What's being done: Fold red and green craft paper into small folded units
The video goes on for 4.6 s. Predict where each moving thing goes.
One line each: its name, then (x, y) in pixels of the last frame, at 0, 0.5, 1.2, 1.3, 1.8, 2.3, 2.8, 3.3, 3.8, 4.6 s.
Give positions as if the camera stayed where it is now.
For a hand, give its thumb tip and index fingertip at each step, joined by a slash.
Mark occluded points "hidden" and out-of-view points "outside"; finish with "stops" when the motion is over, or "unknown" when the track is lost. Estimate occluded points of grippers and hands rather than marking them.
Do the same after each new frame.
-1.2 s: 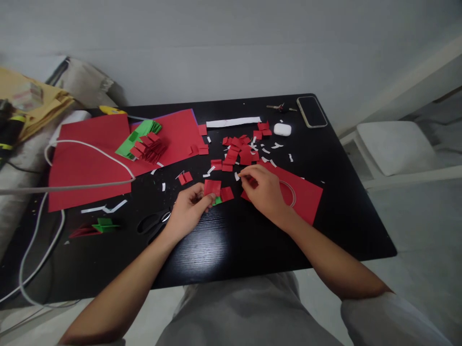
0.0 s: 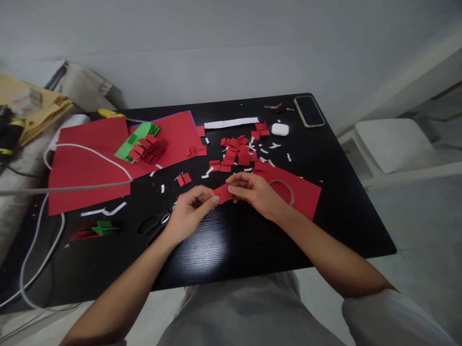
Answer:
left hand: (221, 198)/(217, 201) (209, 189)/(205, 188) (202, 188)/(207, 187) (200, 187)/(206, 189) (209, 190)/(203, 181) (216, 195)/(213, 194) (217, 194)/(214, 194) stops

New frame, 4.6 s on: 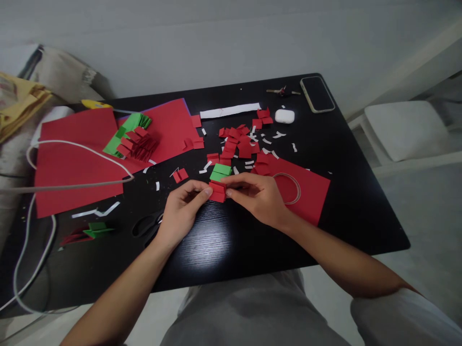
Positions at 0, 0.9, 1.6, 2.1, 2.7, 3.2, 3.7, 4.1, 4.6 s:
left hand: (214, 189)/(212, 191) (214, 188)/(213, 192) (214, 188)/(211, 193) (214, 189)/(211, 195) (214, 191)/(210, 194) (217, 192)/(213, 189) (216, 190)/(214, 193) (220, 190)/(216, 193) (220, 189)/(210, 206)
right hand: (225, 192)/(219, 181) (225, 192)/(220, 182) (223, 195)/(221, 183) (221, 197)/(222, 185) (222, 195)/(224, 185) (222, 194)/(229, 178) (216, 199)/(222, 193) (217, 194)/(223, 194) (217, 197)/(226, 206)

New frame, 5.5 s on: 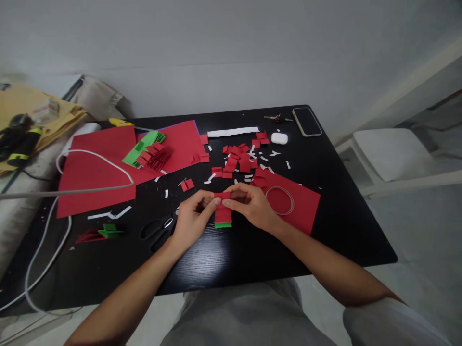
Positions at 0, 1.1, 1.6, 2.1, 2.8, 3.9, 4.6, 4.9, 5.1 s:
red and green folded paper unit: (223, 210) (221, 212) (220, 196) (221, 199) stops

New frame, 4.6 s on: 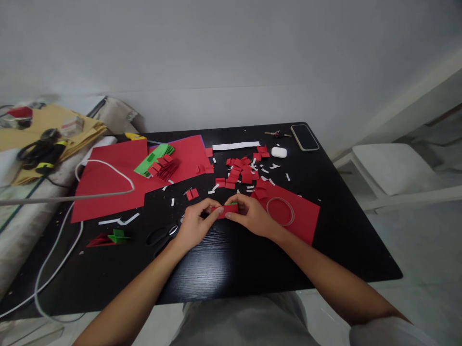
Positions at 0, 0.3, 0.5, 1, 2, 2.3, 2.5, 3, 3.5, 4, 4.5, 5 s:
red and green folded paper unit: (227, 210) (227, 208) (226, 211) (226, 210) (226, 219) (227, 220) (224, 218) (218, 232) (215, 239) (208, 228) stops
thin tape roll: (280, 211) (280, 211) (280, 211) (280, 211) (280, 211) (280, 211) (280, 211) (282, 213) (292, 196) (306, 193) stops
red paper sheet: (285, 211) (285, 211) (285, 211) (285, 211) (285, 211) (285, 211) (285, 211) (285, 211) (285, 211) (286, 223) (275, 230) (261, 247)
small folded red paper piece: (261, 191) (261, 191) (261, 191) (261, 191) (261, 191) (261, 191) (261, 191) (261, 191) (261, 191) (261, 199) (261, 176) (255, 185)
left hand: (222, 209)/(221, 211) (223, 210)/(221, 213) (224, 209)/(222, 213) (224, 208)/(221, 213) (227, 211)/(222, 216) (227, 211)/(222, 216) (224, 208)/(221, 211) (208, 224)/(218, 227) (206, 235)/(213, 231) (266, 253)/(270, 227) (278, 291)/(267, 240) (258, 290)/(257, 255)
right hand: (226, 215)/(226, 208) (228, 210)/(231, 198) (226, 212)/(229, 201) (225, 211)/(229, 209) (225, 214)/(227, 214) (225, 214)/(227, 214) (225, 210)/(230, 212) (274, 225)/(268, 203) (283, 200)/(280, 181) (259, 201)/(255, 200) (259, 181)/(257, 180) (260, 185)/(254, 185)

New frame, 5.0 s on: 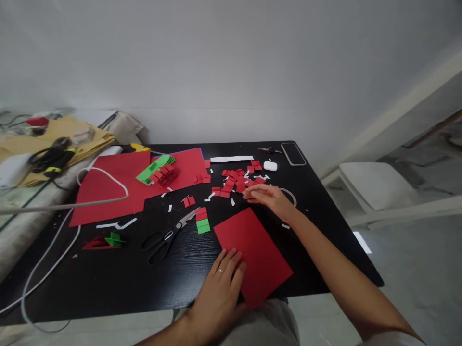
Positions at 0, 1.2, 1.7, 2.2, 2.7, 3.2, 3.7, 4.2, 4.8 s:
red paper sheet: (253, 254) (218, 172) (228, 175) (232, 198) (235, 196) (235, 185) (234, 188) (238, 192) (228, 189)
left hand: (249, 301)/(249, 264) (202, 154)/(197, 146) (203, 165)/(201, 159) (203, 172)/(213, 176) (214, 170)/(221, 161) (221, 174)/(213, 176) (225, 176)/(213, 187) (224, 174)/(219, 181) (219, 171)/(211, 177)
right hand: (251, 193)/(247, 194) (241, 168)/(236, 154) (253, 161)/(248, 148) (243, 179)/(232, 172) (229, 193)/(226, 177) (236, 171)/(238, 160) (242, 163)/(245, 147) (244, 164)/(243, 156) (241, 165)/(243, 150)

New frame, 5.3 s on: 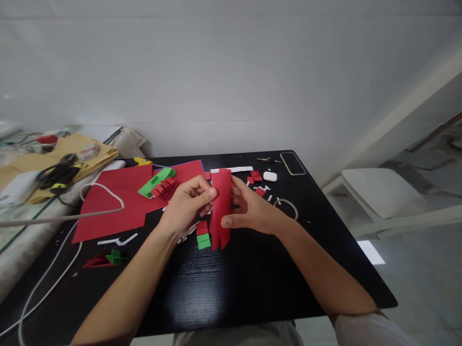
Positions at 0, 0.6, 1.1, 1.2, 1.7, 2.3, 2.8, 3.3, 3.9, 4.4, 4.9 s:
red paper sheet: (221, 208) (230, 209) (229, 181) (230, 181) (231, 201) (234, 228) (231, 218) (232, 224) (225, 220) (232, 225) (235, 225)
left hand: (220, 188)/(207, 198) (221, 194)/(209, 202) (203, 182)/(197, 171) (206, 186)/(201, 173) (188, 183)/(188, 178) (206, 181)/(212, 181) (224, 192)/(217, 194) (224, 193)/(222, 203) (221, 190)/(221, 191) (234, 201)/(232, 199) (238, 203)/(232, 209)
right hand: (219, 224)/(216, 175) (215, 227)/(213, 201) (246, 178)/(245, 170) (247, 179)/(246, 169) (269, 197)/(255, 189) (219, 201)/(220, 186) (236, 175)/(228, 171) (233, 176)/(219, 177) (229, 178)/(218, 176) (227, 180)/(217, 178) (226, 180)/(214, 183)

